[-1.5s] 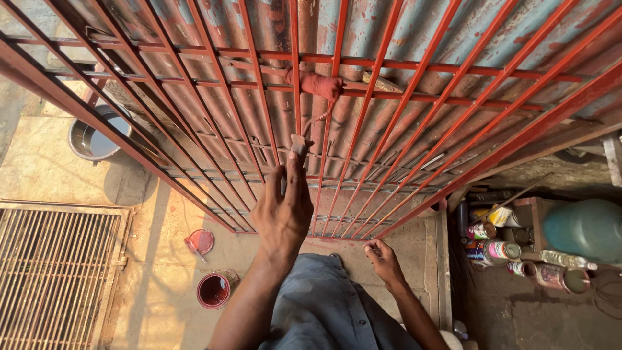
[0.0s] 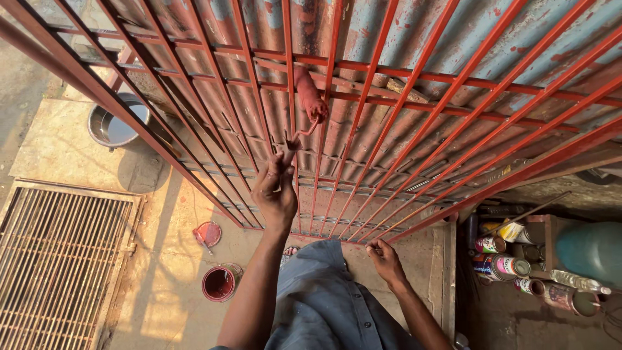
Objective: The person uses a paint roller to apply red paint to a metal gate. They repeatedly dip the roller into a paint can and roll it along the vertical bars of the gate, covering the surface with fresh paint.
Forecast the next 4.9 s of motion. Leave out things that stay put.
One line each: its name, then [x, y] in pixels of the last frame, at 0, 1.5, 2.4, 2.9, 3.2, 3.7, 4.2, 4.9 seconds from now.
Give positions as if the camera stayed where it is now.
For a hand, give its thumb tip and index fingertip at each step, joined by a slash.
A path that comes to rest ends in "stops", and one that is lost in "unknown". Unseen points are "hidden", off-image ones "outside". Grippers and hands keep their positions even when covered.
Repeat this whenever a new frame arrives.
red paint roller: [309, 119] [275, 138] [264, 104] [217, 127] [234, 111] [233, 102] [227, 105] [204, 114]
left hand: [285, 167]/[277, 154] [262, 177]/[253, 165] [263, 166]/[258, 146] [224, 175]/[228, 155] [245, 161]/[245, 145] [230, 159]/[217, 141] [226, 158]/[221, 142] [230, 159]/[234, 140]
right hand: [367, 247]/[366, 247] [366, 238]/[365, 238] [353, 237]/[352, 238] [353, 237]/[352, 237] [346, 237]/[345, 237] [354, 241]/[354, 243] [352, 239]/[351, 239] [343, 239]/[342, 240]

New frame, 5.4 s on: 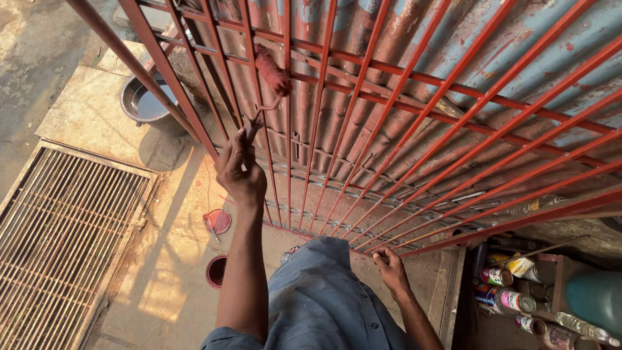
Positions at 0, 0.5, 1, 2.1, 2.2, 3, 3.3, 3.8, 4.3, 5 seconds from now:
red paint roller: [267, 99] [249, 94] [228, 95] [225, 76] [238, 85] [232, 75] [226, 75] [224, 72] [219, 73] [235, 75]
left hand: [246, 143]/[244, 129] [258, 146]/[252, 126] [250, 141]/[250, 125] [217, 131]/[219, 118] [237, 133]/[232, 119] [228, 126]/[241, 121] [221, 127]/[230, 114] [198, 111]/[222, 112] [198, 113]/[210, 99] [213, 119]/[225, 104]
right hand: [373, 253]/[373, 255] [374, 252]/[372, 251] [371, 254]/[369, 255] [365, 249]/[364, 251] [365, 249]/[364, 252] [360, 249]/[358, 250] [360, 252]/[358, 251] [353, 250]/[352, 250] stops

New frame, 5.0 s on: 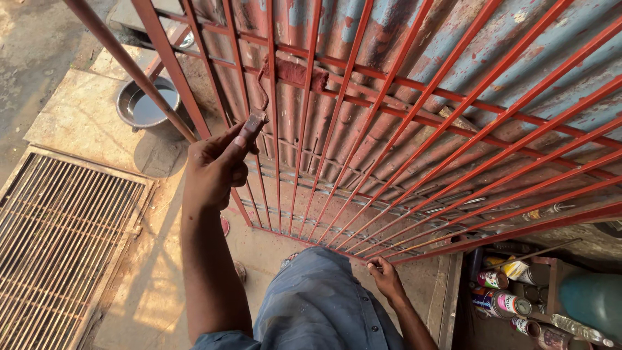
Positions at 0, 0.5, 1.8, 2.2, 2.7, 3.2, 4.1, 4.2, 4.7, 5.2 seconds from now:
red paint roller: [268, 93] [271, 91] [257, 96] [213, 107] [224, 63] [234, 64] [268, 76] [271, 74] [283, 77] [340, 100]
left hand: [246, 138]/[255, 122] [248, 137]/[254, 121] [266, 151]/[252, 128] [239, 167]/[221, 143] [232, 132]/[218, 105] [241, 138]/[231, 108] [273, 151]/[259, 125] [267, 143]/[259, 124] [287, 154]/[279, 131] [300, 157]/[313, 139]
right hand: [367, 263]/[366, 262] [370, 268]/[368, 267] [366, 263]/[364, 261] [369, 266]/[368, 265] [370, 259]/[368, 259] [368, 266]/[366, 264] [372, 267]/[370, 267] [373, 268]/[371, 267] [380, 280]/[378, 279] [384, 279]/[383, 279]

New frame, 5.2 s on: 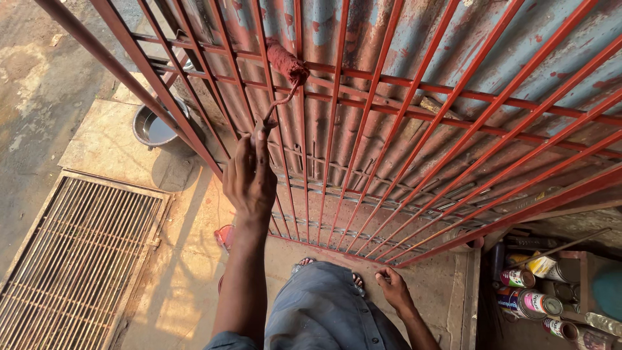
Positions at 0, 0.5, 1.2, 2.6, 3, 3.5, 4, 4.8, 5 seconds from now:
red paint roller: [282, 89] [260, 83] [263, 86] [300, 87] [298, 107] [366, 108] [300, 120] outside outside
left hand: [253, 146]/[259, 127] [273, 148]/[256, 126] [275, 150]/[260, 127] [303, 153]/[290, 129] [308, 171]/[293, 153] [335, 162]/[338, 145] [315, 187]/[294, 166] [222, 12]/outside outside
right hand: [373, 271]/[373, 271] [379, 265]/[379, 266] [370, 258]/[369, 260] [374, 259]/[374, 261] [383, 264]/[382, 265] [392, 263]/[391, 265] [396, 263]/[396, 266] [350, 246]/[352, 248] [337, 243]/[339, 247]

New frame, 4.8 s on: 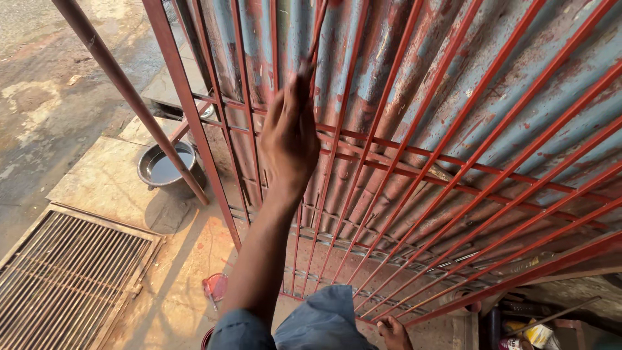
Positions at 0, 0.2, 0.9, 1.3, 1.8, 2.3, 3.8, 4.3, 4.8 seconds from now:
red paint roller: [317, 39] outside [228, 103] [219, 131] [249, 164] [262, 168] [480, 210] [474, 202] [413, 197]
left hand: [303, 98]/[292, 74] [286, 11]/outside [222, 163]/[188, 138] [207, 175]/[185, 156] [230, 193]/[221, 178] [263, 188]/[253, 170] [518, 268]/[484, 243] [506, 255]/[484, 236] [442, 246]/[423, 228]
right hand: [367, 307]/[367, 309] [354, 302]/[355, 307] [298, 304]/[303, 308] [284, 298]/[286, 303] [289, 290]/[296, 292] [323, 297]/[327, 298] unknown

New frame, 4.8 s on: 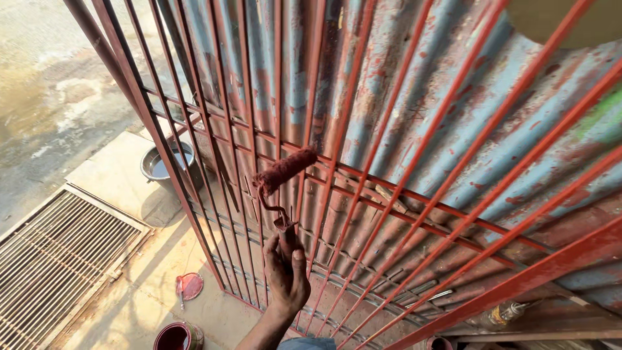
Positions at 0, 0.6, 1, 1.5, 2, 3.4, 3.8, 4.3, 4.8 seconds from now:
red paint roller: [276, 196] [226, 220] [222, 232] [195, 225] [176, 249] [187, 232] [187, 235] [187, 243] [183, 240]
left hand: [297, 250]/[283, 230] [237, 259]/[242, 247] [232, 263]/[233, 257] [208, 260]/[202, 251] [182, 270]/[175, 270] [193, 252]/[185, 237] [198, 252]/[193, 245] [193, 267]/[187, 256] [203, 256]/[206, 249]
right hand: [371, 340]/[373, 343] [318, 335]/[320, 340] [297, 330]/[299, 336] [297, 343]/[298, 349] [299, 340]/[299, 344] [289, 341]/[290, 347] outside outside outside

